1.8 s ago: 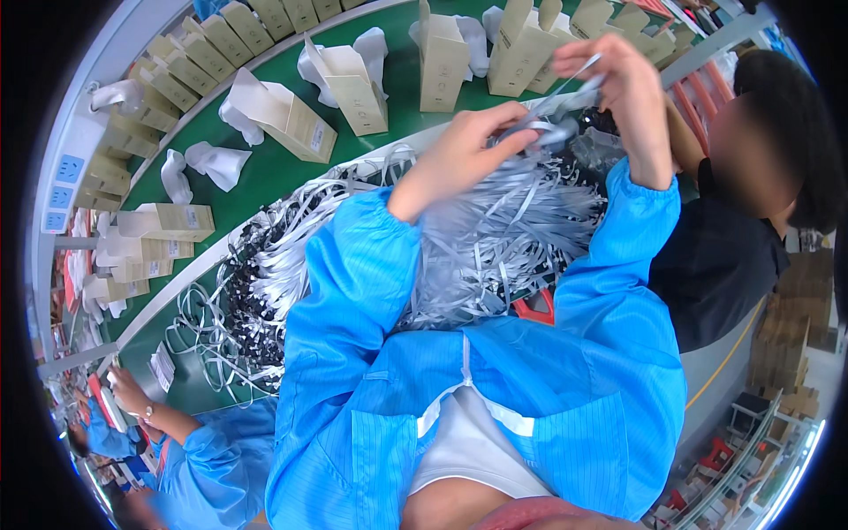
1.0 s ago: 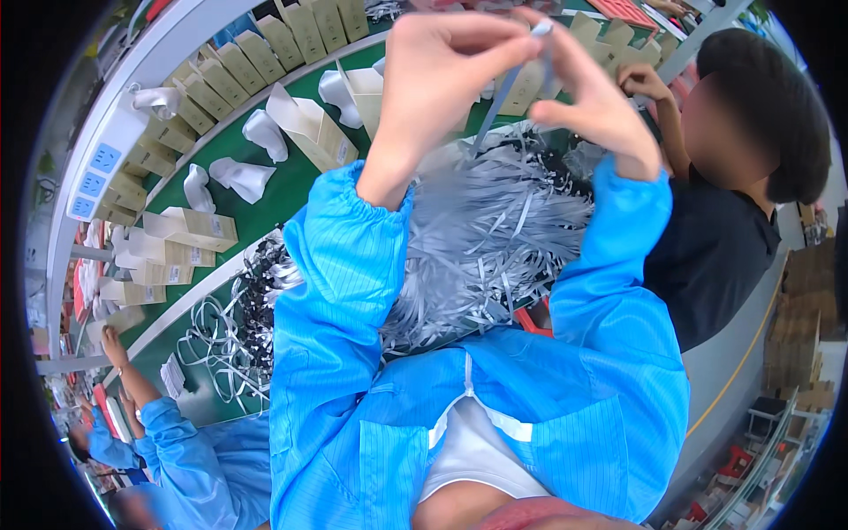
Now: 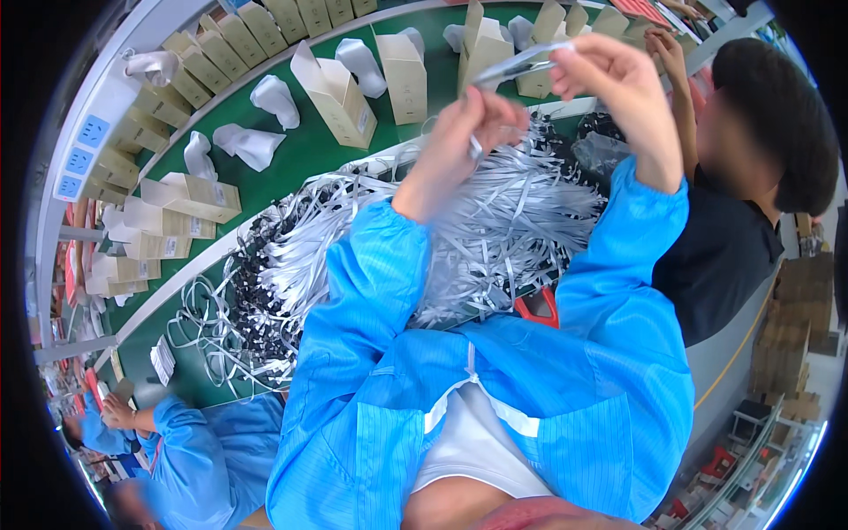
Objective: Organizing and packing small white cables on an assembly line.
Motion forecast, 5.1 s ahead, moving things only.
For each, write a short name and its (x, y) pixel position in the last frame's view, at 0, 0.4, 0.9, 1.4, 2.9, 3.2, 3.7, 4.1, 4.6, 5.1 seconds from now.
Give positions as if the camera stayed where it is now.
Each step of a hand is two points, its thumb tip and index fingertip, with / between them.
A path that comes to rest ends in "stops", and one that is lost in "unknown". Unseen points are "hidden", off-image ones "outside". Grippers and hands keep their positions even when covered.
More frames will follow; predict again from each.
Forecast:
white flat cable: (504, 72) (477, 99) (567, 60) (605, 21) hidden hidden hidden hidden hidden hidden
white flat cable: hidden hidden hidden hidden hidden hidden (514, 99) (508, 57) (444, 19) (454, 79)
left hand: (495, 87)/(523, 112) (425, 65)/(500, 83) (449, 85)/(502, 109) (464, 112)/(492, 141) (479, 126)/(471, 131) (457, 149)/(444, 151) (486, 104)/(478, 96) (494, 98)/(491, 93) outside (483, 114)/(470, 97)
right hand: (555, 61)/(544, 59) (513, 112)/(519, 86) (600, 44)/(594, 32) (623, 6)/outside (617, 69)/(625, 62) (542, 72)/(546, 72) (527, 78)/(519, 83) (544, 70)/(541, 55) (466, 95)/(455, 103) (461, 53)/(462, 62)

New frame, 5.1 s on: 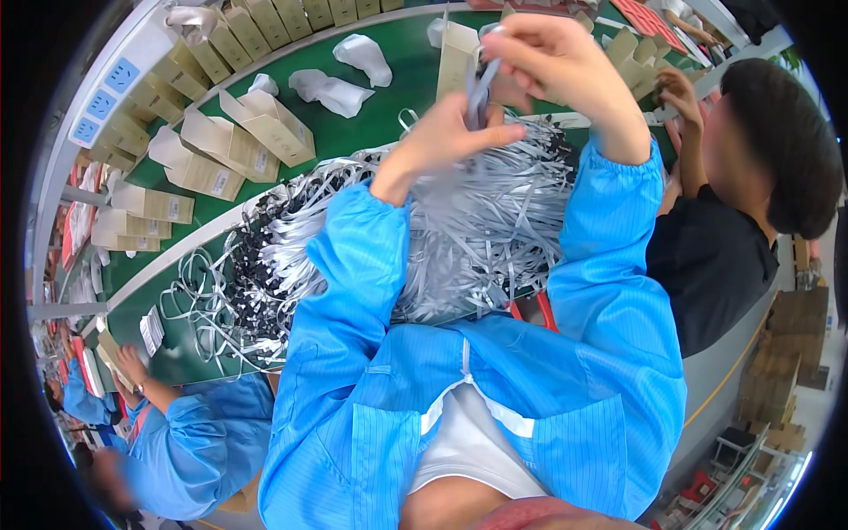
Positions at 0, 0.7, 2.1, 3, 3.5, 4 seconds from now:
white flat cable: (482, 82) (497, 114) hidden hidden hidden hidden
white flat cable: hidden hidden (420, 108) (482, 32) (447, 32) (483, 23)
left hand: (516, 133)/(508, 104) (437, 72)/(501, 112) (406, 99)/(407, 104) (425, 86)/(427, 67) outside (465, 31)/(472, 36)
right hand: (489, 49)/(492, 61) (498, 118)/(492, 102) (625, 22)/(632, 18) (486, 5)/(481, 26) (435, 34)/(433, 60) outside/(465, 5)

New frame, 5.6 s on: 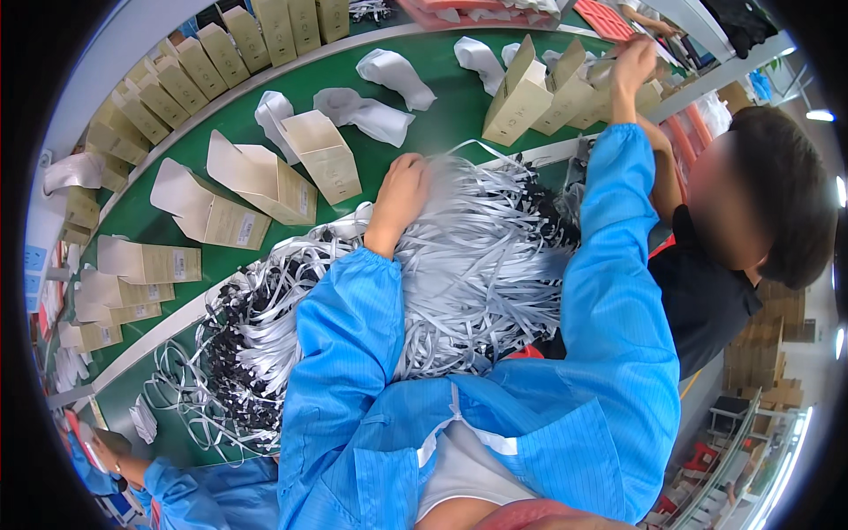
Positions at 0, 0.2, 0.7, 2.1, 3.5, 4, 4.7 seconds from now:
white flat cable: hidden hidden (452, 149) (577, 143) (556, 159) (543, 155) (531, 149)
left hand: (431, 173)/(430, 163) (429, 161)/(430, 156) (438, 155)/(445, 140) (593, 157)/(567, 121) (531, 168)/(535, 199) (515, 124)/(529, 159) (513, 116)/(535, 148)
right hand: (647, 37)/(633, 37) (602, 50)/(590, 55) (652, 56)/(631, 60) (612, 99)/(596, 114) (606, 148)/(577, 164) (554, 165)/(537, 170) (535, 168)/(523, 188)

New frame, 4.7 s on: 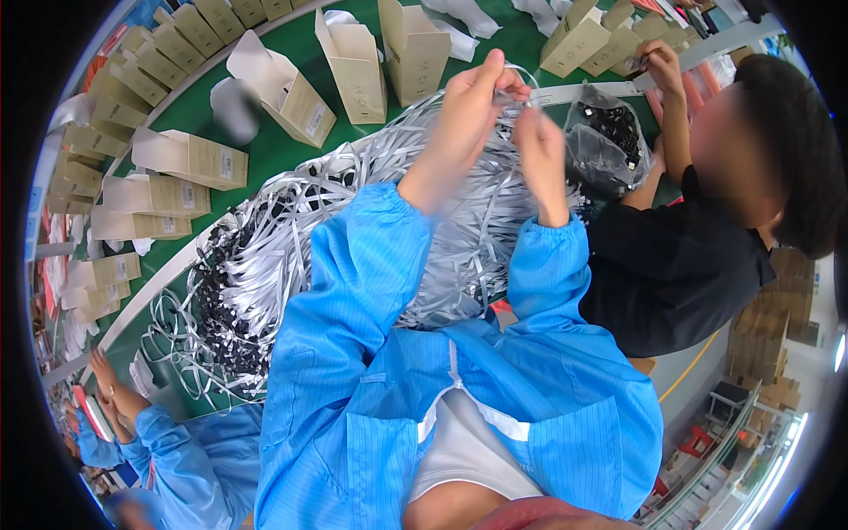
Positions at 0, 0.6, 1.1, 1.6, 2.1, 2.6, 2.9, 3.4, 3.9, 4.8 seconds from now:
white flat cable: (517, 87) (624, 65) hidden hidden hidden hidden hidden hidden hidden hidden
white flat cable: hidden hidden hidden hidden (493, 104) (427, 96) (213, 128) (395, 116) (291, 125) (513, 14)
left hand: (496, 53)/(519, 85) (529, 105)/(534, 101) (468, 111)/(484, 94) (467, 108)/(478, 86) (483, 106)/(490, 88) (342, 124)/(368, 122) (86, 187)/(86, 163) (402, 184)/(394, 201) (240, 113)/(299, 119) (359, 133)/(346, 142)
right hand: (522, 107)/(511, 127) (658, 52)/(626, 59) (701, 12)/(680, 6) (654, 0)/outside (498, 69)/(481, 65) (391, 178)/(376, 90) (346, 125)/(350, 136) (434, 48)/(427, 49) (332, 122)/(321, 92) (531, 0)/outside

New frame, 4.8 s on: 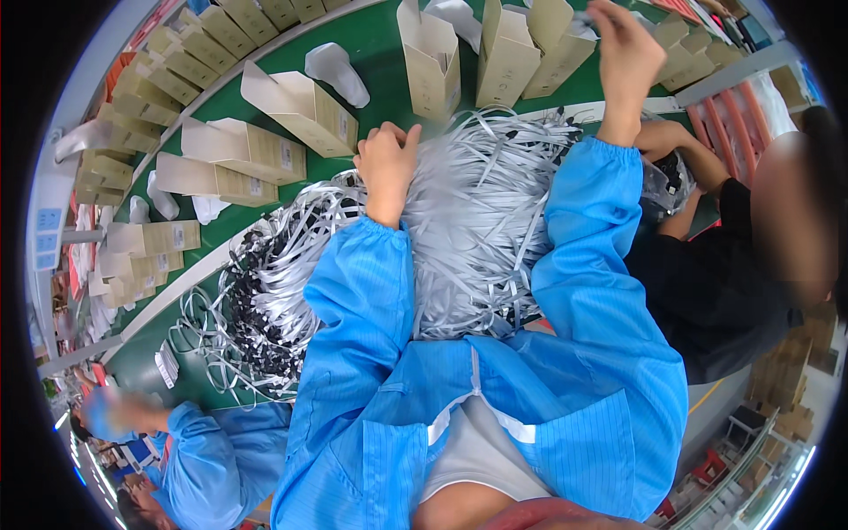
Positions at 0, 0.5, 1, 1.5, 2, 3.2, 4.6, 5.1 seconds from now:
white flat cable: hidden hidden (465, 120) (507, 20) (421, 78) (615, 47) (593, 37) (613, 36)
left hand: (416, 131)/(402, 139) (445, 138)/(434, 131) (438, 110)/(443, 102) (357, 77)/(328, 50) (434, 80)/(455, 85) (511, 146)/(503, 143) (501, 166)/(491, 165) (498, 167)/(490, 166)
right hand: (604, 11)/(605, 6) (603, 5)/(605, 2) (441, 121)/(408, 51) (532, 67)/(489, 63) (423, 111)/(417, 82) (636, 20)/(618, 38) (617, 19)/(613, 20) (609, 234)/(606, 226)

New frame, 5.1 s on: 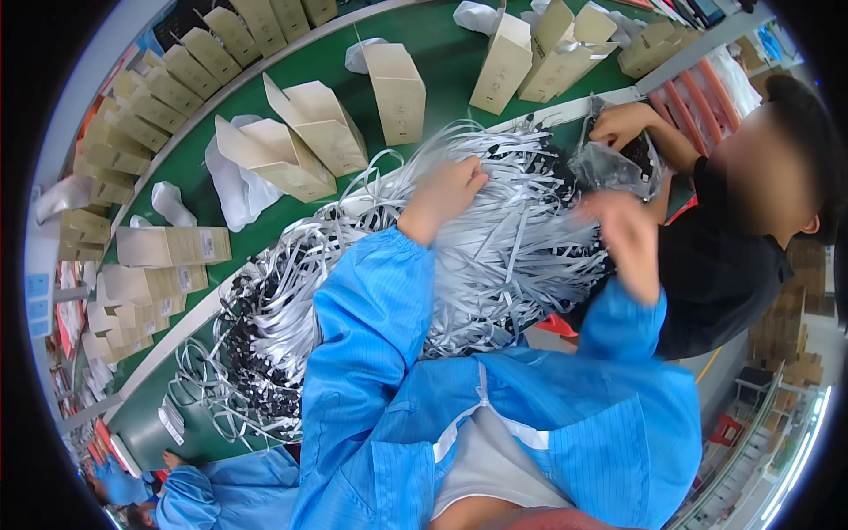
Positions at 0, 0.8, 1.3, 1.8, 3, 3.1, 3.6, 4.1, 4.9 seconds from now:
white flat cable: hidden (509, 125) (607, 187) (748, 265) (402, 232) (422, 224) (485, 239) (625, 18) hidden
left hand: (488, 177)/(478, 177) (499, 123)/(510, 114) (569, 208)/(573, 149) (598, 216)/(714, 197) (369, 199)/(438, 201) (390, 197)/(450, 213) (453, 201)/(455, 187) (401, 165)/(383, 166) (396, 168)/(391, 162)
right hand: (606, 228)/(601, 221) (555, 345)/(563, 331) (678, 203)/(643, 198) (544, 325)/(547, 192) (486, 260)/(485, 235) (525, 231)/(545, 190) (485, 246)/(475, 223) (636, 10)/(641, 3) (578, 51)/(574, 40)

